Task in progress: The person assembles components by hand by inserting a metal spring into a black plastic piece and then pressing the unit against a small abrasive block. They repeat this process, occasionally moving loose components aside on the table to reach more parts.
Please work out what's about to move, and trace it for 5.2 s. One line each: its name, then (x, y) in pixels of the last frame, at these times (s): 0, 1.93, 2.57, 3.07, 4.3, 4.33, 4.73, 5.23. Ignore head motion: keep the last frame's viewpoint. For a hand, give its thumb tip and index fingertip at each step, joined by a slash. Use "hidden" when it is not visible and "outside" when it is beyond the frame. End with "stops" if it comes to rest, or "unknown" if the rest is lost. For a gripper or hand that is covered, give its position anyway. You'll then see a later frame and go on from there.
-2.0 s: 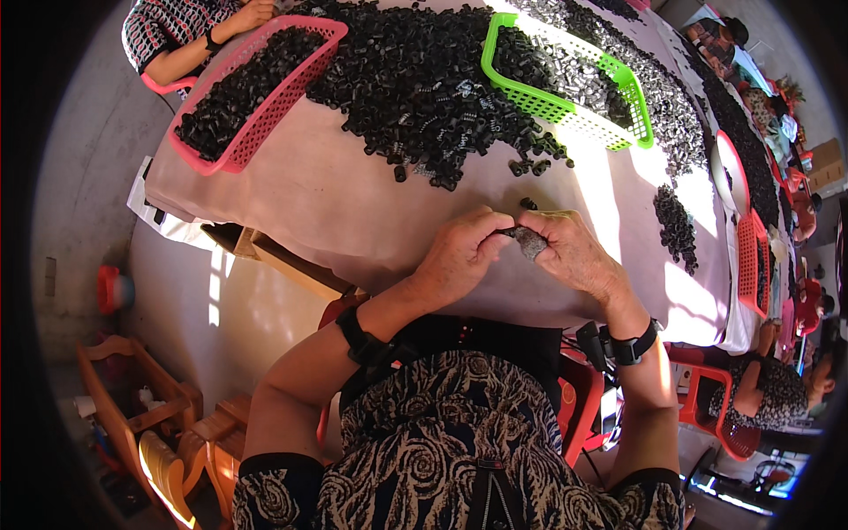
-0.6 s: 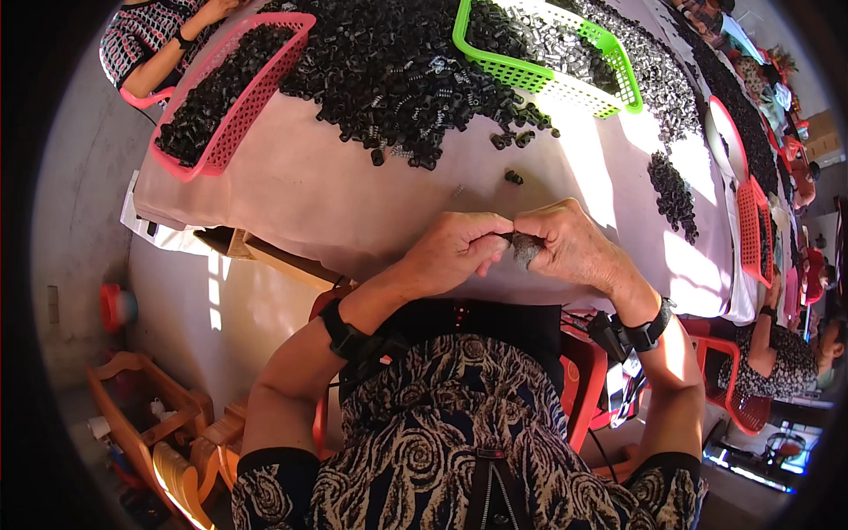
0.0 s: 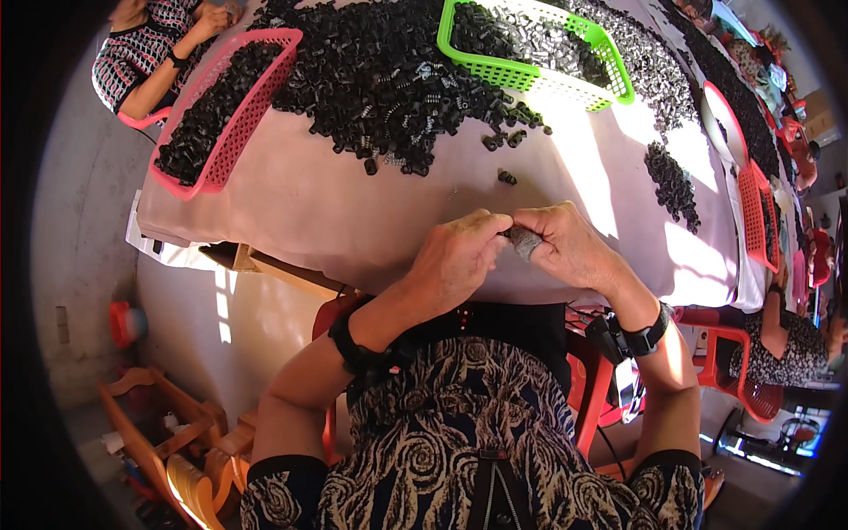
bunch of small metal springs: hidden hidden (687, 150) (688, 140) (528, 102) (526, 102) (465, 133) (465, 133)
left hand: (495, 239)/(506, 226) (442, 193)/(444, 179) (426, 201)/(430, 190) (440, 199)/(443, 188) (448, 206)/(462, 187) stops
right hand: (529, 242)/(515, 236) (643, 117)/(647, 134) (695, 142)/(699, 142) (690, 147)/(693, 137) (549, 124)/(524, 107) (548, 125)/(523, 108) (530, 86)/(512, 71) (473, 139)/(453, 131)

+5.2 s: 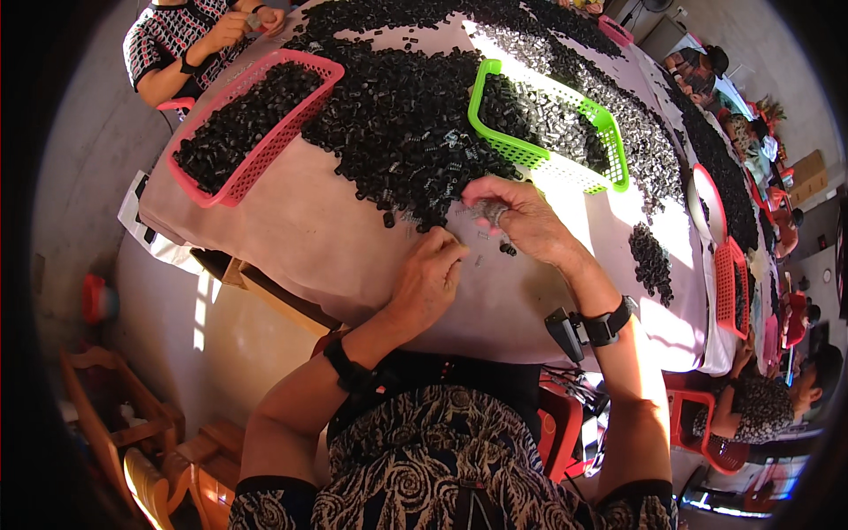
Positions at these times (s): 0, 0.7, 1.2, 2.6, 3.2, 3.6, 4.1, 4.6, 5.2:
small black plastic piece: hidden hidden hidden (500, 279) (490, 272) (460, 238) (448, 229) (460, 235) (471, 250)
left hand: (453, 262)/(465, 249) (441, 263)/(458, 238) (468, 268)/(477, 254) (493, 288)/(507, 269) (484, 281)/(494, 267) (457, 247)/(465, 234) (444, 236)/(449, 221) (454, 244)/(460, 231) (467, 257)/(473, 244)
right hand: (485, 211)/(469, 200) (553, 265)/(550, 257) (541, 245)/(533, 226) (505, 283)/(505, 248) (536, 261)/(528, 257) (557, 229)/(552, 225) (504, 246)/(488, 227) (488, 242)/(477, 226) (495, 266)/(479, 239)

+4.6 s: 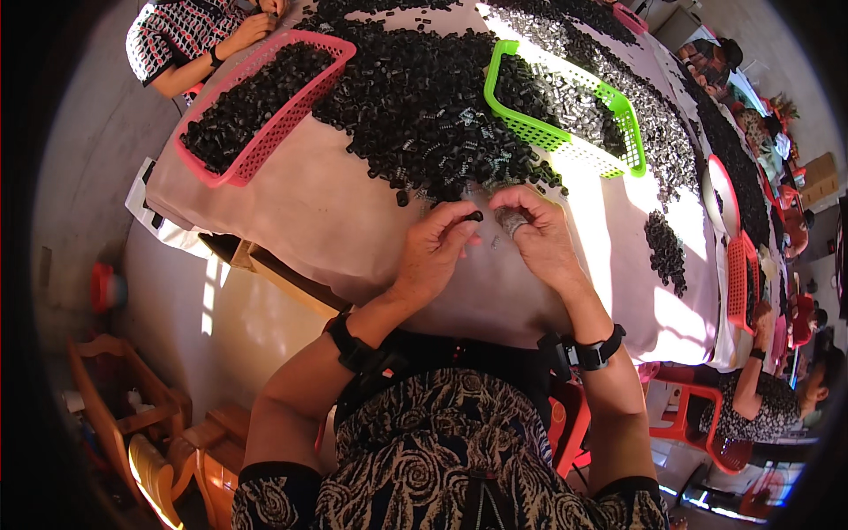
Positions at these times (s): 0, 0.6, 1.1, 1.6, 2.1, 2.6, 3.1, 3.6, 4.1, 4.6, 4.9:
small black plastic piece: (476, 216) (487, 231) (488, 233) (494, 236) (499, 242) (500, 243) (502, 244) (501, 245) (503, 248) (497, 244) (488, 234)
left hand: (469, 225)/(476, 211) (483, 238)/(489, 224) (481, 241)/(490, 228) (485, 244)/(494, 232) (485, 248)/(499, 238) (491, 250)/(503, 238) (493, 251)/(503, 239) (489, 252)/(504, 240) (494, 254)/(504, 243) (493, 253)/(502, 243) (484, 241)/(490, 232)
right hand: (504, 224)/(493, 207) (511, 248)/(496, 219) (507, 259)/(495, 222) (520, 255)/(511, 229) (525, 258)/(521, 240) (523, 256)/(521, 241) (521, 253)/(522, 241) (526, 258)/(521, 242) (522, 251)/(513, 246) (538, 239)/(530, 238) (550, 209)/(543, 196)

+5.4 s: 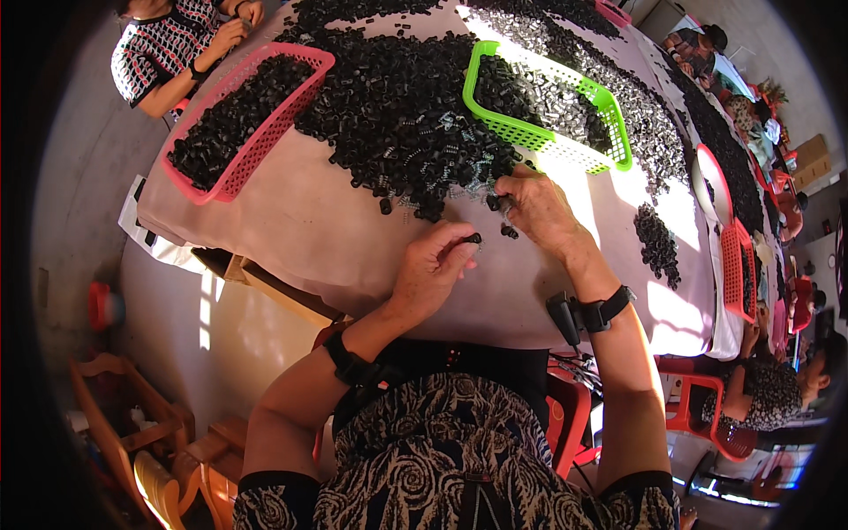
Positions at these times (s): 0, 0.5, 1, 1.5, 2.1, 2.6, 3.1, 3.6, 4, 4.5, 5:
small black plastic piece: (474, 238) (475, 240) (478, 243) (482, 245) (482, 243) (489, 251) (489, 251) (491, 255) (492, 259) (494, 259) (500, 272)
left hand: (470, 247)/(475, 236) (472, 250)/(477, 238) (475, 252)/(479, 239) (479, 251)/(484, 239) (478, 253)/(485, 237) (479, 259)/(487, 245) (482, 259)/(491, 244) (482, 263)/(489, 250) (477, 264)/(490, 251) (473, 264)/(491, 247) (492, 277)/(499, 267)
right hand: (514, 208)/(503, 194) (547, 224)/(539, 216) (542, 222)/(523, 201) (549, 226)/(539, 207) (493, 243)/(493, 230) (517, 263)/(502, 242) (517, 265)/(504, 243) (520, 267)/(507, 252) (514, 280)/(507, 258) (516, 273)/(504, 257) (517, 279)/(510, 285)

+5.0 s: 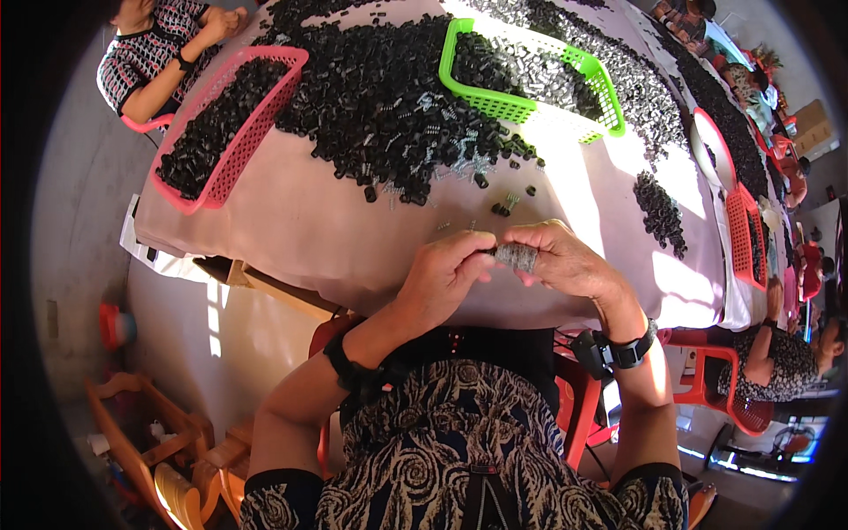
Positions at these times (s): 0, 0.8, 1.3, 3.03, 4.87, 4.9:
left hand: (484, 256)/(491, 245) (504, 292)/(515, 253) (443, 215)/(448, 203) (464, 232)/(473, 223) (474, 244)/(482, 230) (474, 244)/(482, 230)
right hand: (510, 256)/(504, 263) (509, 269)/(515, 292) (593, 91)/(568, 109) (558, 195)/(550, 181) (506, 240)/(491, 223) (506, 240)/(490, 222)

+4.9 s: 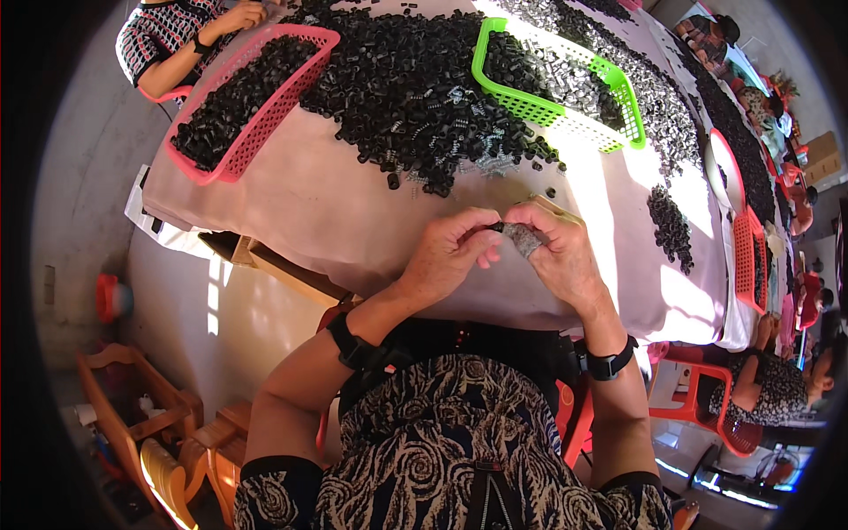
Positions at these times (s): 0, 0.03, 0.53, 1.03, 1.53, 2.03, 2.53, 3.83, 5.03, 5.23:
small black plastic piece: (497, 227) (497, 227) (489, 210) (480, 199) (494, 218) (494, 219) (494, 221) (499, 223) (509, 242) (510, 249)
left hand: (494, 236)/(502, 224) (494, 236)/(502, 224) (485, 221)/(493, 209) (475, 210)/(485, 201) (487, 225)/(496, 215) (489, 227)/(497, 214) (489, 228)/(497, 215) (492, 232)/(501, 218) (499, 247)/(510, 236) (503, 254)/(513, 244)
right hand: (525, 236)/(513, 217) (525, 235)/(512, 216) (516, 225)/(505, 210) (585, 200)/(580, 185) (556, 193)/(554, 188) (556, 185)/(563, 185) (559, 187)/(558, 184) (522, 232)/(511, 217) (535, 256)/(523, 243) (534, 256)/(524, 250)

